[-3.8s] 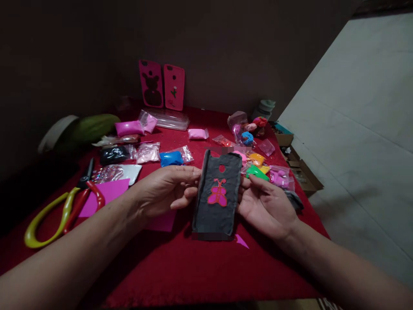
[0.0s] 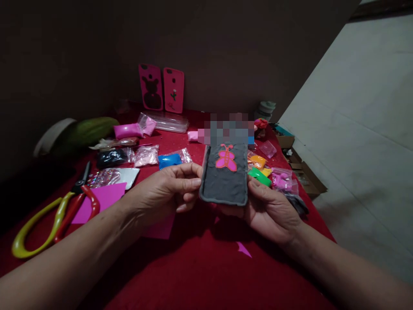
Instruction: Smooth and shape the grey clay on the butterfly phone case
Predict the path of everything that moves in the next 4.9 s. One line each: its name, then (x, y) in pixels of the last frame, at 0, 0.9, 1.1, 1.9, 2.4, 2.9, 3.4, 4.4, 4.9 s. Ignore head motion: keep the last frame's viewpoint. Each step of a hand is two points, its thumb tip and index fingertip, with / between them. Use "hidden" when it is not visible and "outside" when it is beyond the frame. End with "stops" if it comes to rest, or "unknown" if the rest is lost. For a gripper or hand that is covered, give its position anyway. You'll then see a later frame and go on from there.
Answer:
grey clay-covered butterfly phone case: (226, 165) (224, 161) (224, 162) (226, 165) (222, 174) (220, 181) (232, 198) (222, 175) (223, 173)
left hand: (206, 183)/(204, 180) (204, 182)/(200, 178) (205, 181)/(200, 178) (206, 188)/(203, 183) (194, 176)/(196, 173) (191, 164)/(188, 163) (189, 152)/(194, 163) (187, 154)/(190, 154) (186, 155)/(194, 153)
right hand: (244, 179)/(233, 170) (246, 181)/(235, 171) (246, 181)/(239, 177) (248, 185)/(241, 173) (245, 189)/(243, 187) (238, 188)/(240, 192) (267, 213)/(246, 202) (257, 174)/(250, 169) (259, 167)/(253, 164)

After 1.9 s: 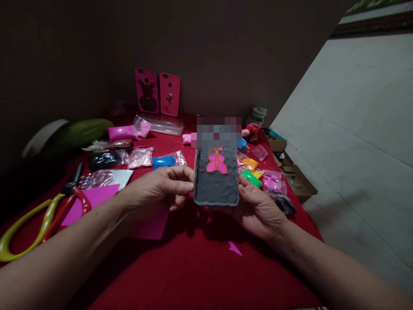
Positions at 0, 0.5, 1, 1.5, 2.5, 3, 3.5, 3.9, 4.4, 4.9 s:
grey clay-covered butterfly phone case: (217, 167) (213, 176) (211, 183) (221, 198) (214, 177) (214, 175) (217, 175) (229, 225) (221, 259) (219, 251)
pink sculpting tool: hidden (135, 218) (135, 218) (135, 218) (135, 218) (135, 218) (135, 218) (135, 218) (135, 218) (161, 194)
left hand: (198, 189)/(195, 185) (187, 178)/(188, 175) (184, 167)/(181, 166) (182, 155)/(186, 165) (180, 157)/(182, 157) (179, 158)/(187, 156) (184, 160)/(192, 155) (183, 163)/(189, 170) (172, 172)/(173, 174) (175, 188)/(167, 190)
right hand: (236, 186)/(230, 174) (234, 189)/(233, 188) (228, 189)/(230, 193) (252, 211)/(234, 201) (247, 176)/(240, 171) (248, 170)/(242, 167) (252, 167)/(247, 162) (249, 176)/(246, 177) (231, 201)/(231, 204) (233, 199)/(232, 201)

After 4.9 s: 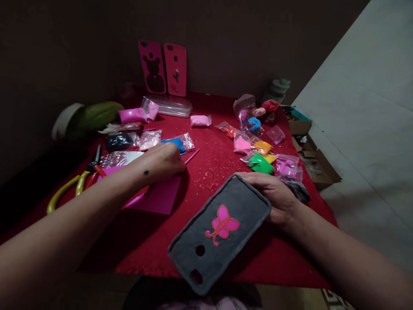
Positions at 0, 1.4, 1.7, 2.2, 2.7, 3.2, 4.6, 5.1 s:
grey clay-covered butterfly phone case: (219, 231) (217, 220) stops
pink sculpting tool: (166, 175) (211, 147) (208, 145) (201, 147) (198, 179) (209, 186) (199, 160) (197, 166)
left hand: (181, 169)/(173, 171) (220, 158)/(217, 164) (215, 151)/(217, 158) (218, 155)/(214, 162) (218, 175)/(225, 182) (228, 180)/(240, 178) (216, 165)/(218, 169) (212, 166)/(219, 169)
right hand: (237, 183)/(237, 185) (238, 172)/(242, 178) (237, 172)/(242, 177) (237, 170)/(236, 174) (236, 170)/(237, 175) (235, 171)/(234, 171) (235, 172)/(239, 174) (236, 174)/(235, 176)

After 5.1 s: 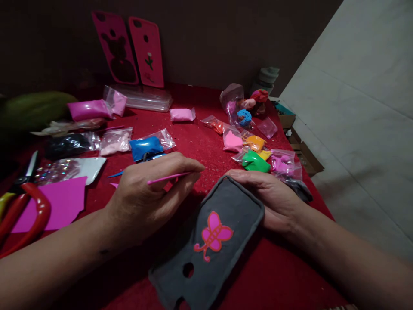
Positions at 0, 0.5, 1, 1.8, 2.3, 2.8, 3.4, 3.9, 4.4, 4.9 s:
grey clay-covered butterfly phone case: (208, 241) (200, 242) (198, 247) (197, 259) stops
pink sculpting tool: (173, 177) (178, 175) (180, 174) (182, 176) (183, 178) (177, 182) stops
small plastic bag of dark grey clay: (299, 189) (299, 189) (299, 189) (299, 189) (321, 179) (289, 221) (255, 235) (259, 238) (261, 242) (257, 232)
left hand: (196, 173)/(207, 176) (185, 165)/(199, 160) (190, 168)/(198, 162) (180, 167)/(198, 166) (185, 164)/(197, 162) (239, 217)/(274, 225) (238, 226)/(247, 233) (235, 227)/(238, 242) (236, 230)/(243, 246) (237, 222)/(232, 230)
right hand: (228, 180)/(227, 182) (228, 171)/(223, 177) (227, 175)/(220, 178) (330, 160)/(317, 150) (306, 182)/(318, 154) (281, 231)/(322, 170) (258, 242)/(290, 180) (258, 243)/(281, 187) (258, 249)/(272, 188) (261, 240)/(270, 183)

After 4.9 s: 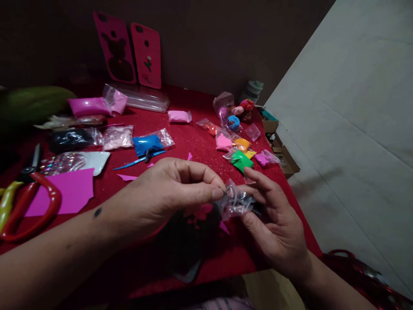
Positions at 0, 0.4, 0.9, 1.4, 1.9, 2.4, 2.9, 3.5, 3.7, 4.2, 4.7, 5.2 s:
small plastic bag of dark grey clay: (239, 202) (278, 173) (264, 187) (246, 209) (259, 212) stops
small piece of grey clay: (225, 194) (203, 161) (214, 175) (219, 187) (224, 198) (223, 200) (225, 204) (222, 202) (220, 201) (249, 174) (258, 173) (261, 176)
left hand: (226, 192)/(223, 199) (202, 165)/(203, 166) (216, 178)/(215, 179) (222, 192)/(222, 198) (228, 202)/(227, 204) (225, 203)/(225, 207) (226, 207)/(229, 201) (222, 202)/(224, 209) (221, 202)/(221, 210) (204, 182)/(201, 194) (207, 176)/(207, 178) (202, 178)/(203, 181)
right hand: (242, 210)/(248, 169) (276, 176)/(274, 157) (267, 194)/(269, 165) (247, 216)/(239, 191) (235, 214)/(235, 195) (229, 208)/(218, 202) (224, 203)/(227, 202) (222, 200)/(222, 205) (221, 200)/(220, 206) (251, 172)/(249, 176) (261, 173)/(258, 174) (263, 174)/(260, 175)

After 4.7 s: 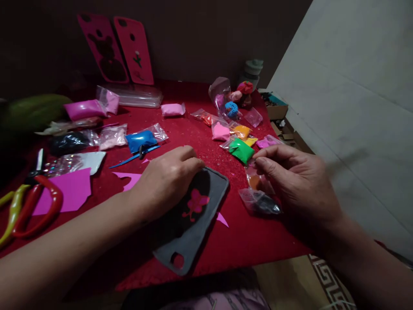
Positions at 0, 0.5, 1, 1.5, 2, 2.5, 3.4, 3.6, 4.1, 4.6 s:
small plastic bag of dark grey clay: (261, 202) (261, 202) (261, 202) (261, 202) (261, 202) (261, 202) (256, 198) (255, 198) (251, 204) (256, 198)
small piece of grey clay: (254, 160) (258, 162) (257, 165) (256, 170) (254, 177) (258, 180) hidden hidden hidden hidden
left hand: (199, 167)/(202, 171) (195, 170)/(198, 174) (196, 170)/(197, 175) (199, 165)/(195, 172) (242, 179)/(248, 176) (251, 179)/(249, 181) (235, 191)/(243, 194) (231, 189)/(237, 192) (232, 198)/(236, 207) (247, 203)/(244, 177)
right hand: (257, 159)/(254, 161) (260, 160)/(257, 162) (260, 164)/(258, 166) (257, 168)/(255, 167) (251, 174)/(254, 179) (267, 187)/(258, 175) (248, 206)/(245, 177) (248, 207)/(245, 177) (252, 209)/(245, 183) (252, 206)/(250, 177)

